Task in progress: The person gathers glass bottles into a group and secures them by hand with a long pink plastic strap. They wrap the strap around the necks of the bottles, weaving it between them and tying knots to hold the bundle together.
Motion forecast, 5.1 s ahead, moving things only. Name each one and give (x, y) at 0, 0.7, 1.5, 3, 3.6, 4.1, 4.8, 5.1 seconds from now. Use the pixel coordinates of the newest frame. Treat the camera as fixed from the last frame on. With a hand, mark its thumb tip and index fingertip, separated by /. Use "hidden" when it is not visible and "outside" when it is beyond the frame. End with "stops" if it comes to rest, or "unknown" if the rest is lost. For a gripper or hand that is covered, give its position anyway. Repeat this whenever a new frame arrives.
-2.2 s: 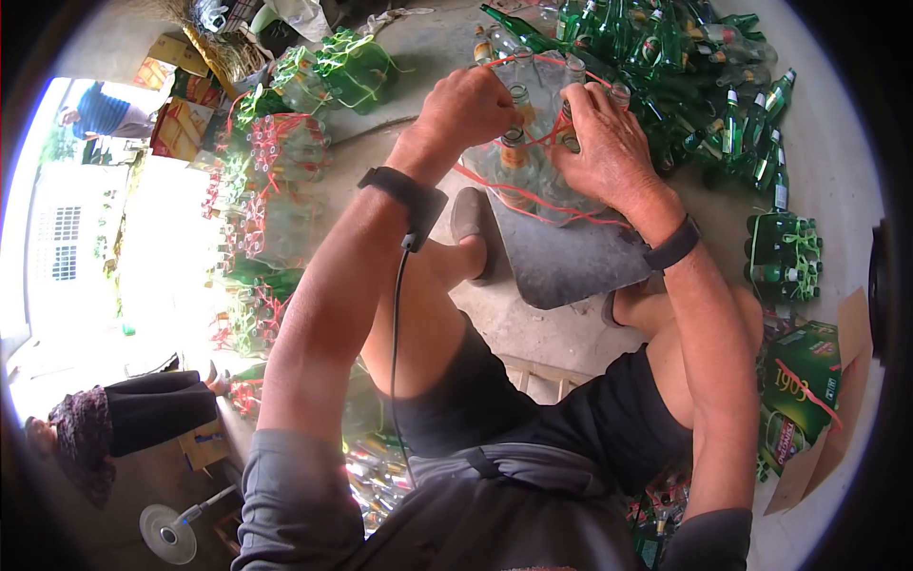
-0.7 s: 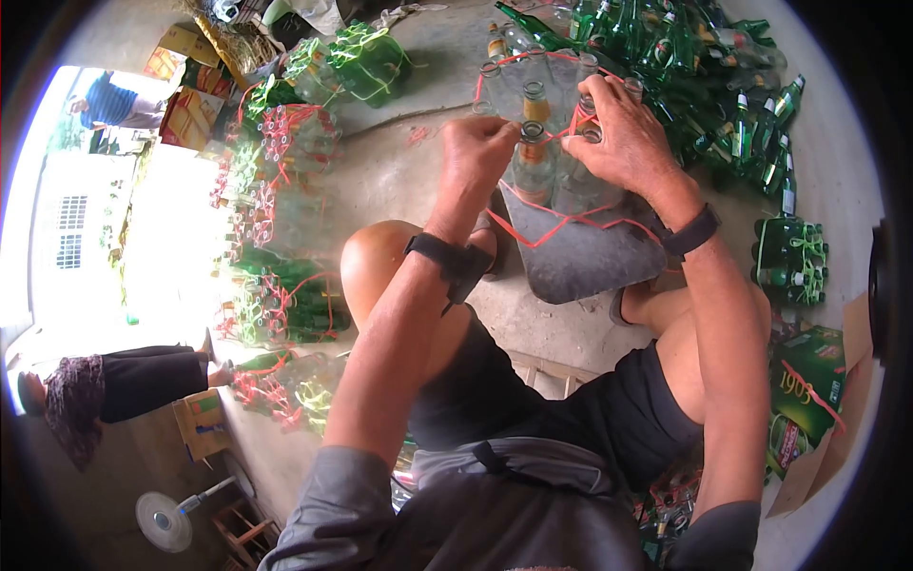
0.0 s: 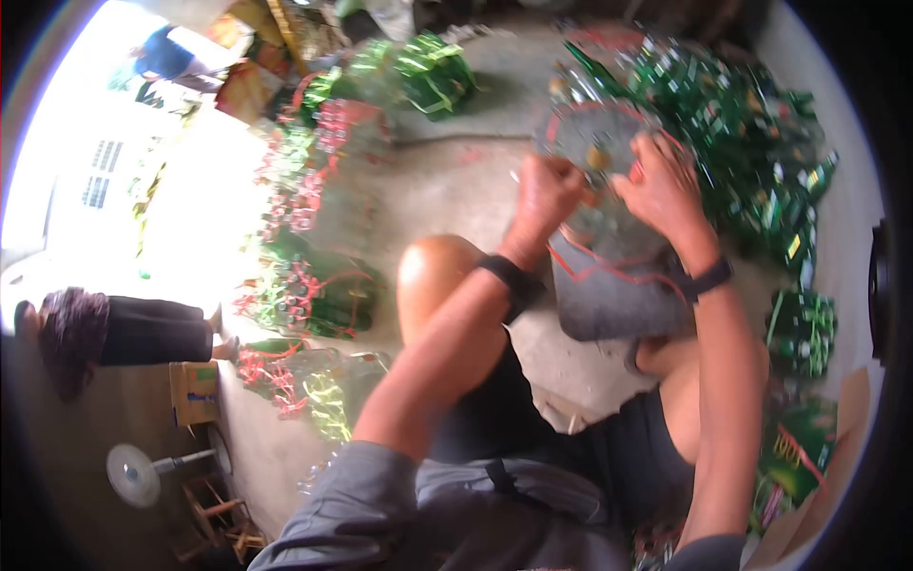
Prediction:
bundle of clear glass bottles: (611, 174) (606, 174) (613, 174) (626, 186) stops
long pink plastic strap: (605, 180) (598, 189) (616, 188) (640, 220) (636, 220) (631, 221) (615, 222) (613, 221)
left hand: (576, 170)/(569, 183) (578, 185)/(569, 181) (582, 185)/(586, 183) (631, 228)/(639, 224) (628, 226)/(636, 219) (627, 226)/(632, 213) (620, 228)/(620, 232) (618, 231)/(616, 244)
right hand: (620, 176)/(636, 148) (622, 188)/(633, 159) (679, 192)/(688, 155) (703, 179)/(698, 155) (725, 177)/(714, 161) (686, 175)/(674, 167) (635, 217)/(623, 215) (635, 227)/(624, 225)

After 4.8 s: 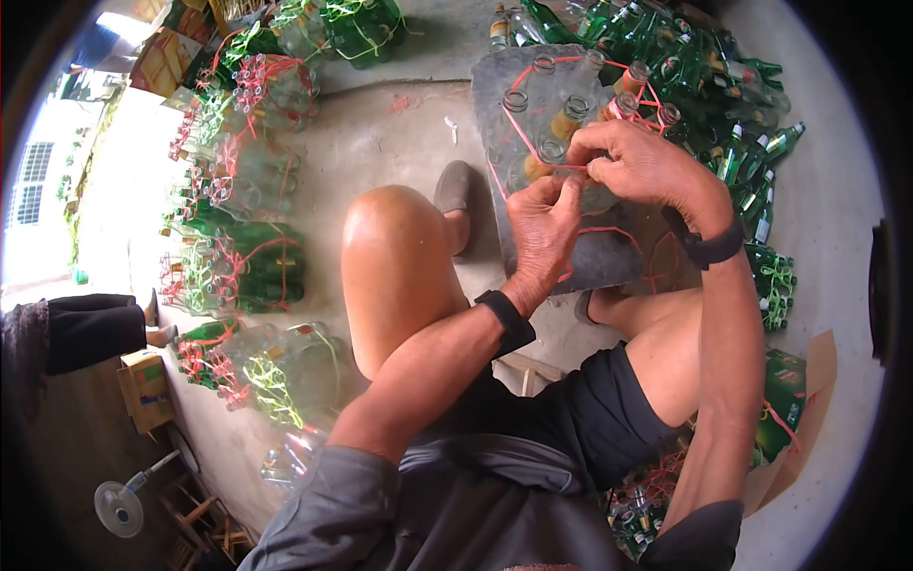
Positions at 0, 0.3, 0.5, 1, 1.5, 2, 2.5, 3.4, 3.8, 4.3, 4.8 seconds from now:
long pink plastic strap: (573, 168) (570, 168) (570, 167) (568, 166) (573, 165) (581, 162) (588, 154) (582, 142) stops
left hand: (580, 176)/(578, 180) (576, 178)/(572, 192) (575, 178)/(572, 193) (568, 180)/(573, 198) (576, 178)/(577, 198) (579, 176)/(580, 195) (580, 171)/(583, 191) (574, 166)/(580, 187) (577, 166)/(590, 175) (579, 166)/(594, 171) (577, 167)/(595, 170)
right hand: (599, 164)/(583, 161) (597, 175)/(583, 172) (604, 178)/(583, 176) (592, 176)/(588, 166) (593, 162)/(598, 153) (621, 137)/(625, 128) (625, 111)/(637, 107) (603, 90)/(596, 82) (600, 85)/(593, 82) (570, 75)/(564, 76) (569, 80)/(557, 78)

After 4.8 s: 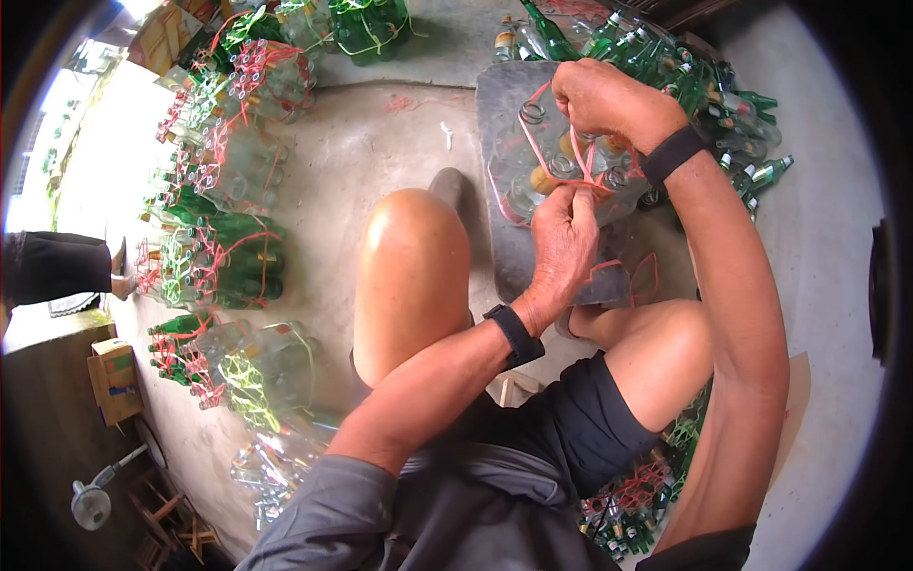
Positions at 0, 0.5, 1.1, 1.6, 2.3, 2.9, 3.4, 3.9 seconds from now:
bundle of clear glass bottles: (576, 148) (579, 150) (590, 152) (591, 154) (590, 157) (596, 157) stops
long pink plastic strap: (588, 168) (580, 174) (575, 176) (572, 178) (570, 177) (574, 170) (583, 166) (563, 162)
left hand: (584, 189)/(599, 192) (573, 189)/(582, 197) (569, 197)/(577, 206) (563, 203)/(571, 210) (565, 196)/(563, 205) (560, 192)/(552, 192) (563, 149)/(554, 155) (541, 143)/(531, 138)
right hand: (584, 102)/(571, 99) (596, 152)/(588, 121) (595, 171)/(586, 115) (593, 166)/(585, 115) stops

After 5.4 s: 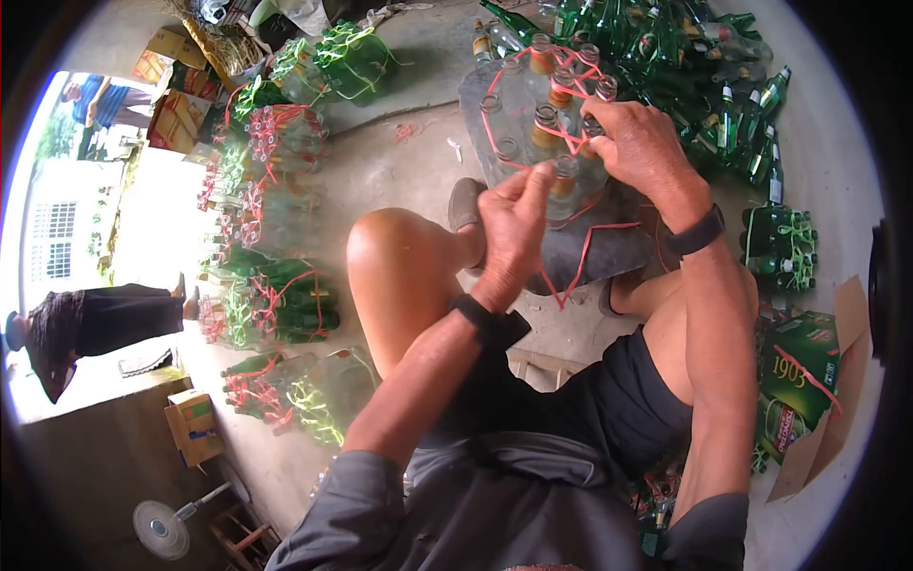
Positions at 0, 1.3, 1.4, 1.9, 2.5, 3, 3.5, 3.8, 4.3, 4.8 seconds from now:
long pink plastic strap: (559, 154) (571, 175) (571, 174) (562, 177) stops
left hand: (543, 167)/(559, 176) (571, 189)/(570, 186) (571, 187)/(571, 189) (567, 185)/(572, 199) (565, 183)/(572, 198) (565, 186)/(576, 201) (574, 186)/(581, 214) (573, 187)/(580, 215) (578, 188)/(586, 209) (584, 192)/(591, 202)
right hand: (597, 138)/(594, 112) (626, 122)/(603, 96) (609, 127)/(590, 115) (587, 177)/(574, 176) (595, 180)/(574, 176) (581, 174)/(578, 161) (582, 172)/(579, 162) (590, 165)/(579, 152) (581, 171)/(574, 159) (575, 172)/(568, 161)

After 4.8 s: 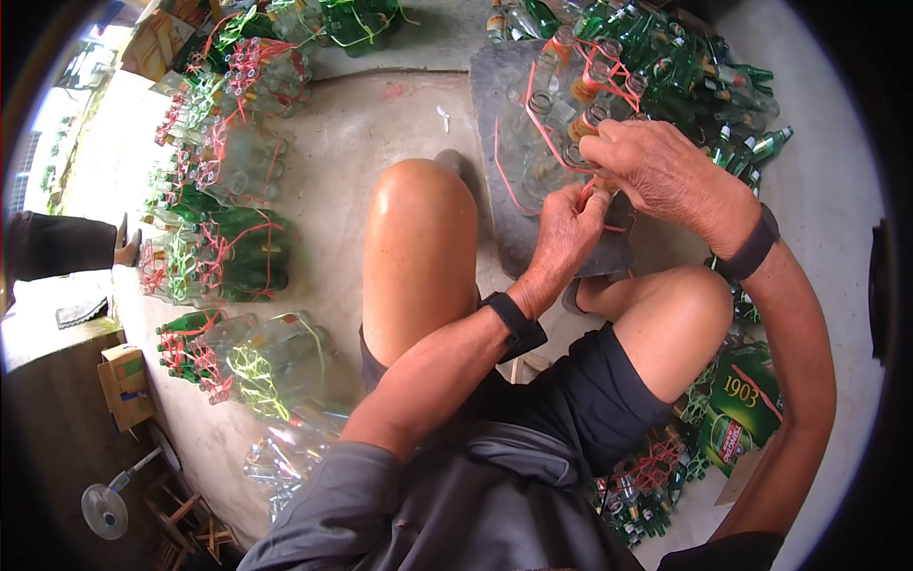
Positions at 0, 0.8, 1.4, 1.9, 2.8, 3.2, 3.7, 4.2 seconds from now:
long pink plastic strap: (591, 176) (592, 172) (601, 171) (606, 168) (600, 153) (598, 153) (597, 152) (591, 162)
left hand: (603, 192)/(603, 203) (602, 196)/(604, 213) (603, 190)/(602, 196) (607, 187)/(608, 195) (606, 186)/(611, 188) (604, 182)/(611, 190) (587, 181)/(603, 195) (574, 194)/(586, 206)
right hand: (613, 172)/(610, 160) (631, 171)/(632, 168) (642, 156)/(653, 154) (639, 134)/(647, 129) (601, 94)/(599, 87) (591, 96)/(589, 92) (593, 97)/(588, 91) (612, 106)/(606, 95)

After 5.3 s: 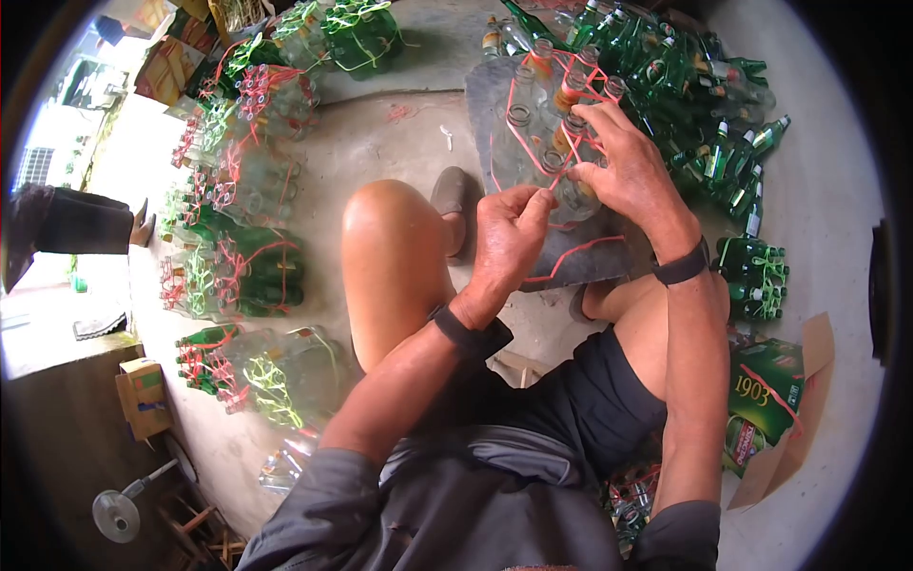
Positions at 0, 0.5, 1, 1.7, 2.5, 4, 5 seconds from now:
long pink plastic strap: (559, 174) (560, 172) (558, 172) (558, 170) (575, 153) (565, 161) (594, 172)
left hand: (547, 195)/(550, 205) (544, 194)/(552, 197) (551, 189)/(553, 200) (552, 189)/(549, 198) (563, 138)/(556, 141) (533, 143)/(532, 170) (597, 182)/(599, 176)
right hand: (577, 167)/(578, 111) (578, 166)/(581, 112) (578, 168)/(580, 110) (578, 165)/(578, 111) (575, 165)/(578, 114) (590, 189)/(601, 158) (645, 160)/(642, 138)

